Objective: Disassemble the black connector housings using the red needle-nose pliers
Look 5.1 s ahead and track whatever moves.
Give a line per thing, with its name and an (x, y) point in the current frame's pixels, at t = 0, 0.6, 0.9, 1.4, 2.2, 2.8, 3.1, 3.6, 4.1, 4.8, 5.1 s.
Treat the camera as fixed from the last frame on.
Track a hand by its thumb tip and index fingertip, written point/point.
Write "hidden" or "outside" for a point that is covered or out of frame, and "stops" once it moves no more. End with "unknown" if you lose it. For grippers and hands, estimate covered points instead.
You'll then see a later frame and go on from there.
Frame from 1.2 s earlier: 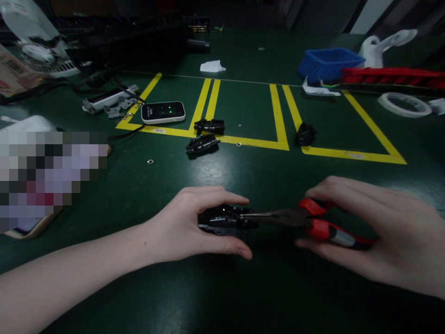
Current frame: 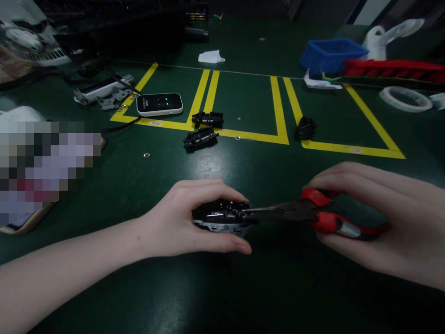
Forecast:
red needle-nose pliers: (316, 213) (309, 212) (310, 211) (303, 214) (288, 209) (282, 213) (280, 218) (280, 225) stops
black connector housing: (222, 216) (223, 214) (224, 215) (228, 204) (227, 198) (224, 205) (226, 211) (226, 223) (227, 216) (226, 214) (226, 221)
left hand: (248, 251)/(252, 211) (245, 242)/(250, 215) (245, 248)/(251, 221) (235, 236)/(243, 178) (251, 242)/(242, 167) (242, 232)/(242, 179) (244, 242)/(245, 180) (250, 270)/(246, 202) (250, 258)/(246, 191) (251, 261)/(249, 189) (253, 269)/(248, 201)
right hand: (314, 216)/(310, 196) (308, 217)/(302, 197) (307, 218)/(303, 199) (299, 215)/(296, 199) (292, 216)/(284, 199) (286, 217)/(279, 200) (285, 221)/(275, 203) (285, 225)/(275, 208) (285, 227)/(276, 213) stops

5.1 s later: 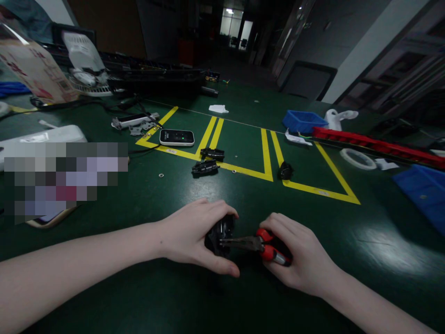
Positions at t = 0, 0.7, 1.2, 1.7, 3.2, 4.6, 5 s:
red needle-nose pliers: (262, 245) (263, 244) (263, 244) (263, 248) (262, 246) (269, 243) (276, 234)
left hand: (239, 275)/(239, 222) (241, 275)/(240, 217) (242, 274)/(241, 211) (239, 293)/(238, 224) (241, 273)/(242, 212) (244, 274)/(238, 226) (243, 278)/(240, 221)
right hand: (265, 249)/(259, 235) (265, 249)/(259, 236) (265, 249)/(259, 236) (266, 251)/(259, 238) (268, 249)/(261, 242) (264, 246)/(264, 242) (264, 236)/(263, 230)

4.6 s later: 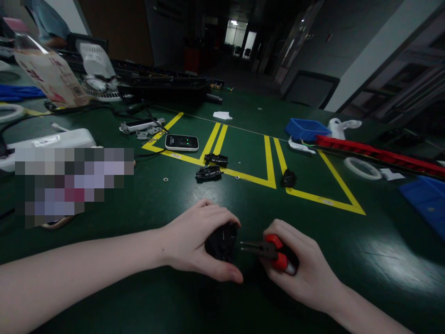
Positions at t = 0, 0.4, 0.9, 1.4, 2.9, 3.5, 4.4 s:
red needle-nose pliers: (273, 251) (279, 243) (276, 252) (327, 217) hidden (315, 220) (288, 242)
black connector housing: (222, 243) (224, 244) (224, 246) (229, 242) (225, 244) (225, 245) (223, 234)
left hand: (248, 283)/(241, 233) (247, 287)/(243, 228) (237, 280)/(242, 222) (248, 265)/(257, 220) (216, 238)/(223, 240) (217, 237)/(227, 235) (214, 243)/(227, 209)
right hand: (267, 255)/(267, 251) (267, 245)/(266, 238) (271, 256)/(266, 247) (299, 219)/(295, 209) unknown

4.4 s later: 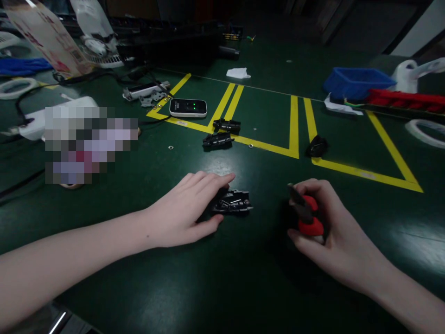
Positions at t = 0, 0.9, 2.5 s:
red needle-nose pliers: (308, 215) (332, 187) hidden
black connector housing: (230, 203) (230, 215) (219, 233)
left hand: (221, 212)/(236, 178) (235, 229)/(238, 214) (230, 268)/(238, 222)
right hand: (287, 223)/(289, 199) (310, 197)/(301, 169) unknown

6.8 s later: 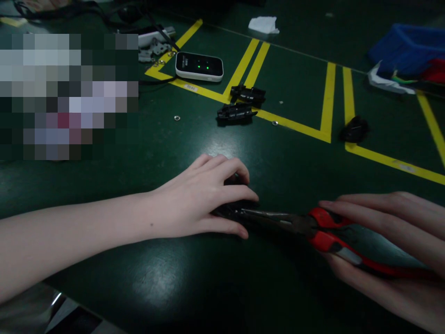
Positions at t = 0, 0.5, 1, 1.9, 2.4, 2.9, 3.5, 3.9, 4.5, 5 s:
red needle-nose pliers: (321, 231) (308, 226) (309, 226) (305, 223) (305, 226) (323, 228) (346, 217) (338, 223) (297, 224) (356, 254)
black connector housing: (235, 208) (241, 216) stops
left hand: (248, 233)/(254, 201) outside outside outside outside (299, 267)/(288, 261) (248, 202)/(248, 205) (248, 186)/(274, 170) (261, 208)/(268, 199) (240, 194)/(260, 184)
right hand: (327, 245)/(321, 205) (323, 235)/(314, 208) (328, 236)/(315, 207) (317, 234)/(309, 201) (318, 239)/(312, 200) (336, 236)/(326, 205) (360, 230)/(356, 195) (336, 231)/(351, 200) (307, 244)/(310, 193) unknown

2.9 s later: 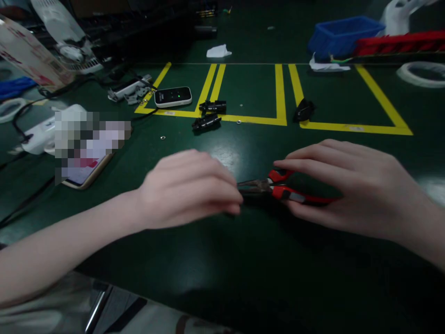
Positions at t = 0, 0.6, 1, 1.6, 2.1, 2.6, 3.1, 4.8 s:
red needle-nose pliers: (277, 186) (285, 173) (281, 179) (261, 189) (265, 184) (292, 210) (295, 199) (290, 194)
black connector housing: (221, 195) (221, 195) (221, 195) (221, 195) (221, 195) (221, 195) (221, 195) (212, 193)
left hand: (236, 201)/(239, 205) (222, 183)/(224, 186) (213, 169)/(228, 154) (218, 178)/(227, 173) (202, 172)/(214, 163) (215, 196)/(228, 179) (222, 227)/(237, 164) (225, 205)/(234, 185)
right hand: (287, 190)/(274, 169) (297, 180)/(285, 156) (288, 187)/(279, 159) (274, 204)/(260, 164) (284, 210)/(294, 150) unknown

